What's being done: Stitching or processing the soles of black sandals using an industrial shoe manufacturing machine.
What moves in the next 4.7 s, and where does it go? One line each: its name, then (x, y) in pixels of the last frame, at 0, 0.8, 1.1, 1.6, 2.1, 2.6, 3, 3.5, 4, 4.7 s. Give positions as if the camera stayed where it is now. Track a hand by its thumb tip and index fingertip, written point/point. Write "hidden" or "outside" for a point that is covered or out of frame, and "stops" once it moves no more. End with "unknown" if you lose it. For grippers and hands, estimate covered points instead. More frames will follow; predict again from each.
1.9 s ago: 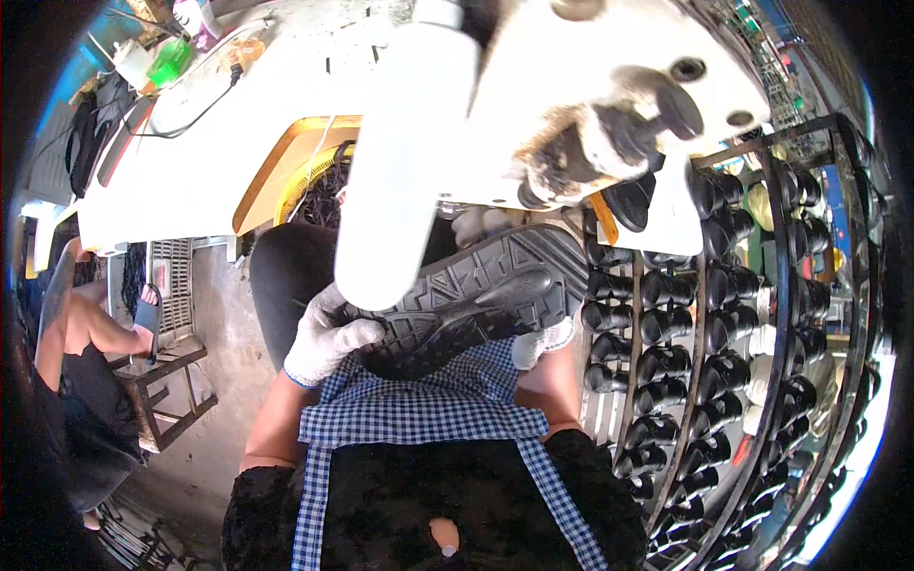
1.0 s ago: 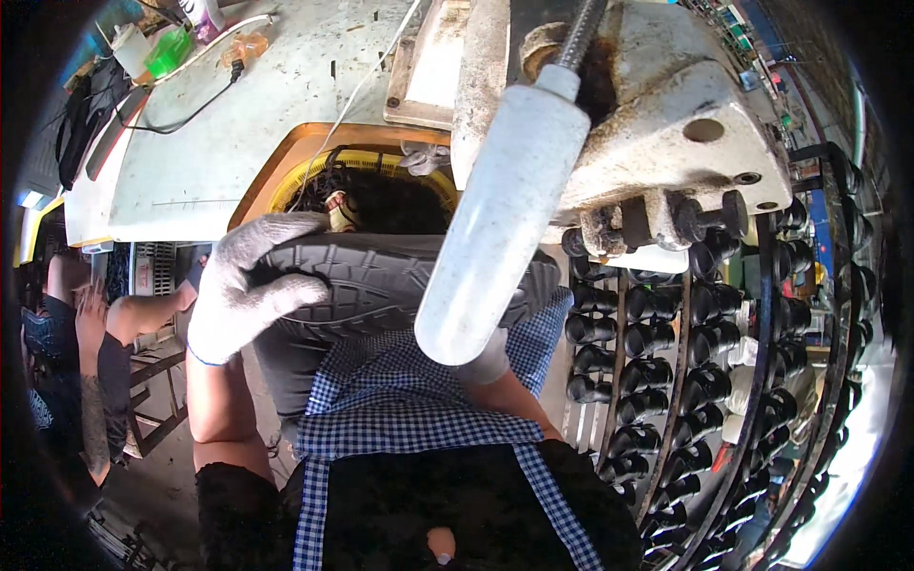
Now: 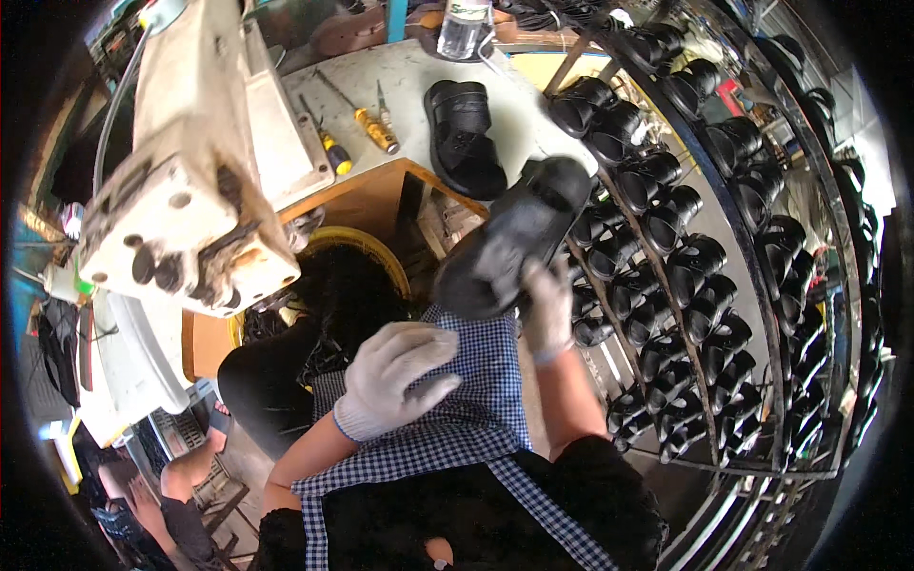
black sandal: (514, 238) (518, 126) (531, 188) (590, 402) (606, 382) hidden hidden hidden hidden hidden
black sandal: (464, 138) (470, 124) (500, 208) (586, 383) (596, 365) hidden hidden hidden hidden hidden
black sandal: hidden hidden hidden hidden hidden hidden (547, 443) (547, 243) (466, 240) (390, 341)
black sandal: hidden hidden hidden hidden hidden hidden (578, 446) (597, 222) (507, 140) (507, 140)
left hand: (454, 375)/(452, 348) (355, 367)/(352, 347) (370, 358)/(373, 343) (403, 343)/(407, 337) (414, 347)/(418, 341) (335, 341)/(332, 329) (357, 367)/(355, 358) (386, 380)/(386, 367) (352, 363)/(364, 340) (331, 400)/(332, 321)
right hand: (529, 269)/(528, 239) (452, 152)/(474, 134) (494, 243)/(506, 227) (568, 404)/(582, 402) (595, 379)/(605, 372) (610, 424)/(613, 427) (549, 441)/(548, 446) (556, 291)/(571, 284) (489, 265)/(484, 239) (499, 333)/(462, 306)

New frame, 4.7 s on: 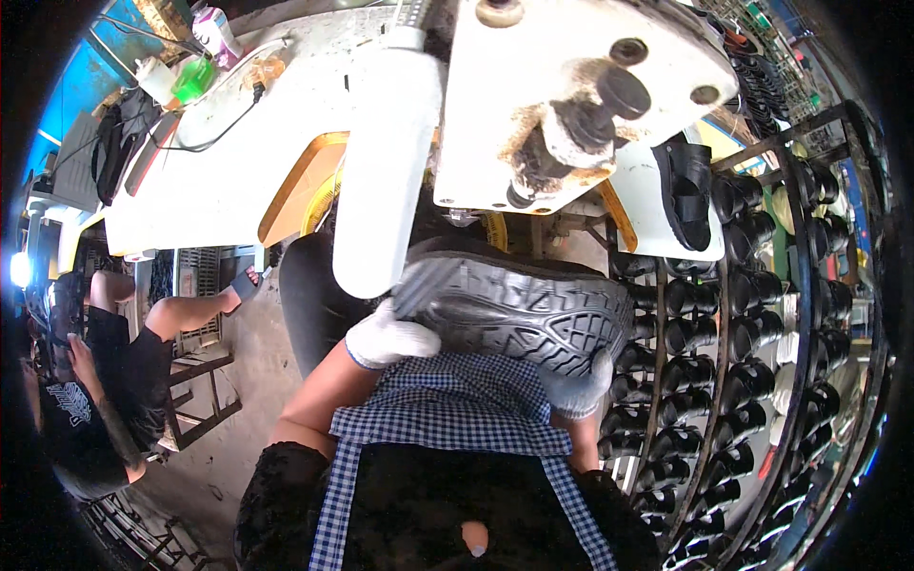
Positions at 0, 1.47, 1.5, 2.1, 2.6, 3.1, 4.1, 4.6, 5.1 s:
black sandal: (511, 311) (427, 283) (432, 287) (455, 301) (495, 280) (498, 268) (408, 256) (439, 257) (505, 269)
left hand: (447, 344)/(470, 263) (295, 267)/(333, 225) (303, 260)/(339, 219) (406, 259)/(420, 231) (446, 255)/(437, 199) (409, 247)/(378, 208) (279, 238)/(290, 211) (408, 265)/(403, 212) (472, 275)/(448, 219)
right hand: (600, 355)/(573, 312) (445, 311)/(426, 242) (446, 312)/(422, 242) (467, 305)/(486, 264) (480, 269)/(468, 199) (638, 251)/(613, 207) (406, 296)/(403, 259) (444, 295)/(438, 235) (556, 284)/(569, 249)

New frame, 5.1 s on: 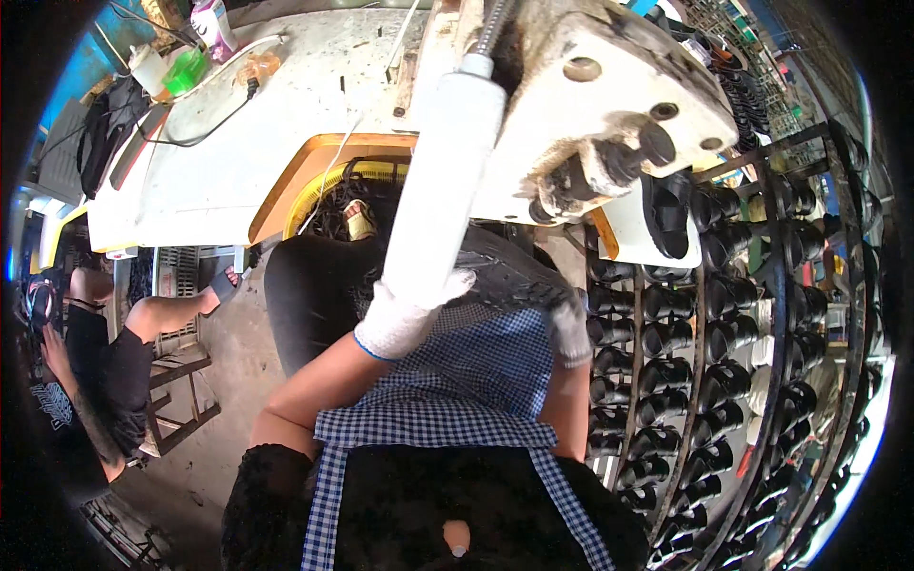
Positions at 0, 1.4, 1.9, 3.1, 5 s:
black sandal: (493, 274) (641, 184) stops
black sandal: (667, 214) (731, 289) (495, 318) (453, 275) (448, 244)
left hand: (465, 280)/(441, 225) (469, 304)/(470, 285) (401, 321)/(425, 256) (325, 262)/(347, 214) (440, 264)/(434, 223)
right hand: (543, 289)/(554, 255) (735, 335)/(744, 319) (528, 377)/(527, 307) (489, 326)/(510, 255) (480, 281)/(476, 215)

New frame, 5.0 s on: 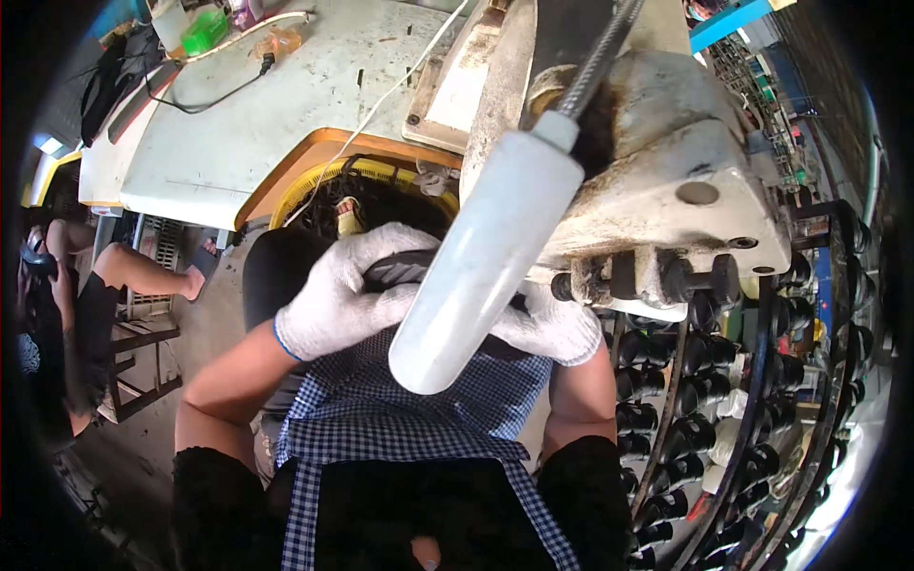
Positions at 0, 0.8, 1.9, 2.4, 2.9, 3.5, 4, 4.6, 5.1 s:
black sandal: (650, 243) (650, 243) (650, 243) (650, 243) (650, 243) (644, 214) (647, 355) (632, 373) (621, 373)
black sandal: (450, 285) (444, 308) (473, 303) (517, 328) (589, 328) (659, 239) (664, 352) (640, 371) (631, 366)
left hand: (436, 301)/(435, 254) (316, 262)/(339, 237) (460, 315)/(443, 252) (419, 312)/(460, 275) (451, 324)/(463, 299) (409, 351)/(411, 336) (568, 338)/(581, 298) (580, 350)/(592, 324) (576, 342)/(583, 319)
right hand: (472, 321)/(479, 251) (468, 366)/(495, 309) (536, 328)/(556, 286) (622, 350)/(615, 315) (601, 403)/(593, 383) (619, 247)/(623, 258) (589, 398)/(630, 382) (564, 416)/(604, 403) (554, 418)/(592, 405)

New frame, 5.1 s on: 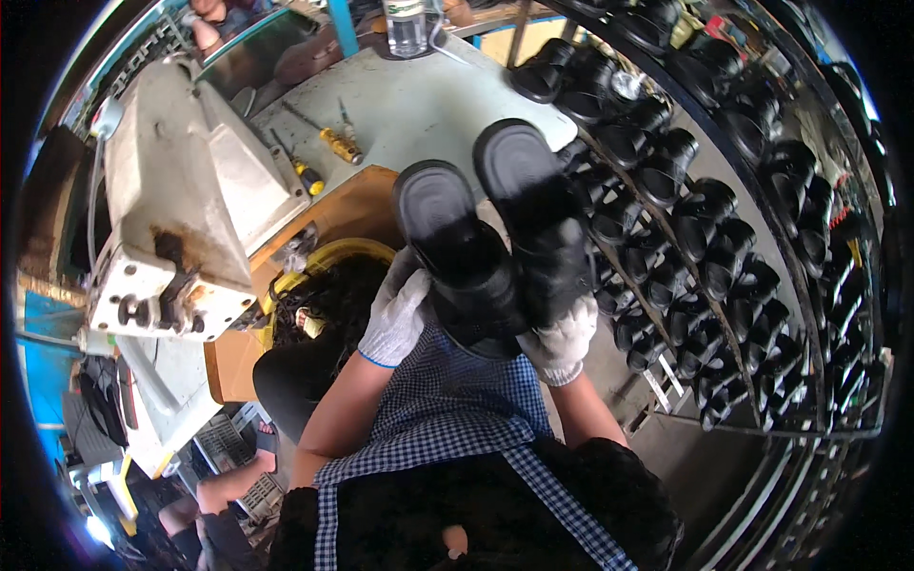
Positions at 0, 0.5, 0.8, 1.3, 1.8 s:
black sandal: (460, 261) (588, 352) (653, 386) (673, 371) hidden
black sandal: (536, 224) (596, 371) (652, 411) (670, 393) hidden
left hand: (421, 272)/(432, 243) (416, 306)/(427, 287) (373, 318)/(368, 306) (403, 312)/(392, 299) (406, 320)/(401, 305)
right hand: (518, 329)/(532, 291) (572, 388)/(574, 395) (625, 411)/(622, 419) (660, 389)/(662, 394) (706, 317)/(697, 299)

